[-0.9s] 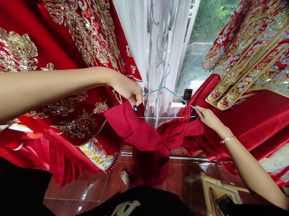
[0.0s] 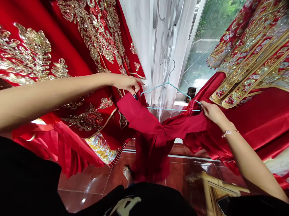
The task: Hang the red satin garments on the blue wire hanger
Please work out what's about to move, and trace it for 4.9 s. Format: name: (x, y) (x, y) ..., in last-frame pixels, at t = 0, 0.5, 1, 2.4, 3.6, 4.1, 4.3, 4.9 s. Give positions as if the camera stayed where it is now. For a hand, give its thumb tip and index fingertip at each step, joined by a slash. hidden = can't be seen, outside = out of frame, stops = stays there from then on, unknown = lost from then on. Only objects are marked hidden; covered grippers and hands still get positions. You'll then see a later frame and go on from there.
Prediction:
red satin off-shoulder dress: (156, 136) (156, 138) (156, 138) (160, 140) (156, 139) (156, 139) (154, 128) (153, 134)
right hand: (201, 107)/(197, 107) (202, 108)/(198, 109) (201, 108)/(197, 109) (192, 96)/(187, 88) unknown

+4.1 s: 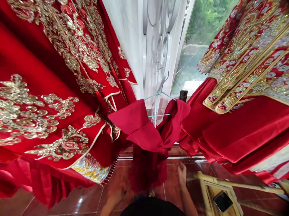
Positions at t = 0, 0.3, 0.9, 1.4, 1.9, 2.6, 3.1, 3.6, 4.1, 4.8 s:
red satin off-shoulder dress: (152, 147) (150, 139) (149, 145) (154, 145) (153, 146) (153, 147) (152, 146) (154, 140) (153, 148) (154, 148)

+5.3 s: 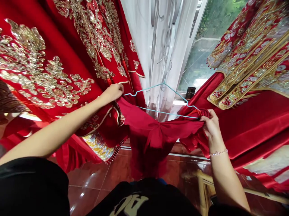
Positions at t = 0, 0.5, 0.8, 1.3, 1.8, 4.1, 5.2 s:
red satin off-shoulder dress: (154, 136) (153, 132) (154, 132) (153, 130) (150, 150) (145, 160) (148, 149)
left hand: (119, 92)/(122, 93) (115, 93)/(118, 94) (120, 88)/(123, 92) (116, 90)/(117, 93) (122, 126)/(126, 126) (129, 148)/(131, 147) (106, 147)/(111, 136)
right hand: (200, 118)/(205, 114) (201, 116)/(213, 110) (203, 110)/(201, 105) (202, 107)/(200, 109) (184, 136)/(184, 139) unknown

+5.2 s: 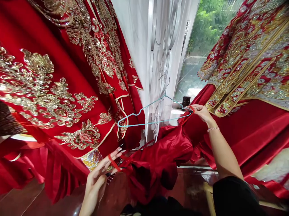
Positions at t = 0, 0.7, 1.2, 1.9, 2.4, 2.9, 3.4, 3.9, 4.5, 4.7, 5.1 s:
red satin off-shoulder dress: (154, 165) (148, 164) (146, 159) (149, 158) (147, 159) (146, 164) (149, 160) (152, 160) (153, 160) (152, 158) (154, 146)
left hand: (109, 168)/(114, 153) (112, 124)/(118, 116) (120, 94)/(126, 100) (134, 86)/(138, 93) (121, 87)/(127, 94) (132, 95)/(130, 98) (132, 154)/(126, 158) (127, 143)/(128, 142) (126, 133)/(125, 131) (122, 128)/(119, 128) (124, 107)/(119, 102)
right hand: (188, 111)/(187, 107) (187, 116)/(185, 117) (187, 118)/(184, 119) (185, 119)/(183, 120) (186, 120)/(184, 120) (183, 121)/(180, 120) (186, 127)/(186, 122) (180, 148)/(177, 143) (188, 140)/(185, 141) (194, 139)/(190, 130) (194, 124)/(213, 113)

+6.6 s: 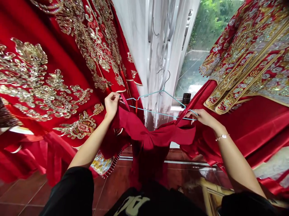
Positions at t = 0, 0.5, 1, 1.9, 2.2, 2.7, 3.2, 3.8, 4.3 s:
left hand: (119, 96)/(120, 96) (132, 94)/(133, 96) (123, 111)/(126, 107) (132, 104)/(132, 108) (135, 106)/(135, 108) (134, 101)/(136, 101) (132, 106)/(137, 106) (133, 105)/(136, 103) (126, 119)/(128, 118)
right hand: (189, 115)/(187, 118) (189, 114)/(186, 118) (192, 120)/(188, 118) (194, 120)/(198, 124) (195, 121)/(201, 126) (195, 123)/(199, 128) (195, 123)/(199, 128) (194, 122)/(198, 128) (194, 116)/(196, 109)

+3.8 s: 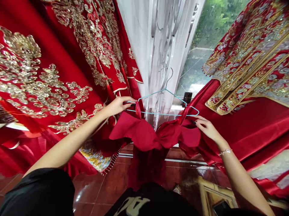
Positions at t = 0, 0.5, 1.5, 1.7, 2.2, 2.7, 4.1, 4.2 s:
red satin off-shoulder dress: (153, 144) (153, 145) (155, 145) (156, 143) (154, 144) (159, 140) (155, 142) (155, 142)
left hand: (133, 104)/(136, 102) (125, 118)/(128, 117) (143, 95)/(139, 97) (146, 100)/(142, 102) (145, 99)/(145, 96) (146, 98)/(148, 95) (126, 154)/(128, 144) (138, 141)/(146, 131)
right hand: (195, 123)/(198, 129) (194, 116)/(197, 110) (192, 111)/(188, 107) (193, 113)/(188, 108) (193, 117)/(188, 111) (197, 105)/(195, 92) unknown

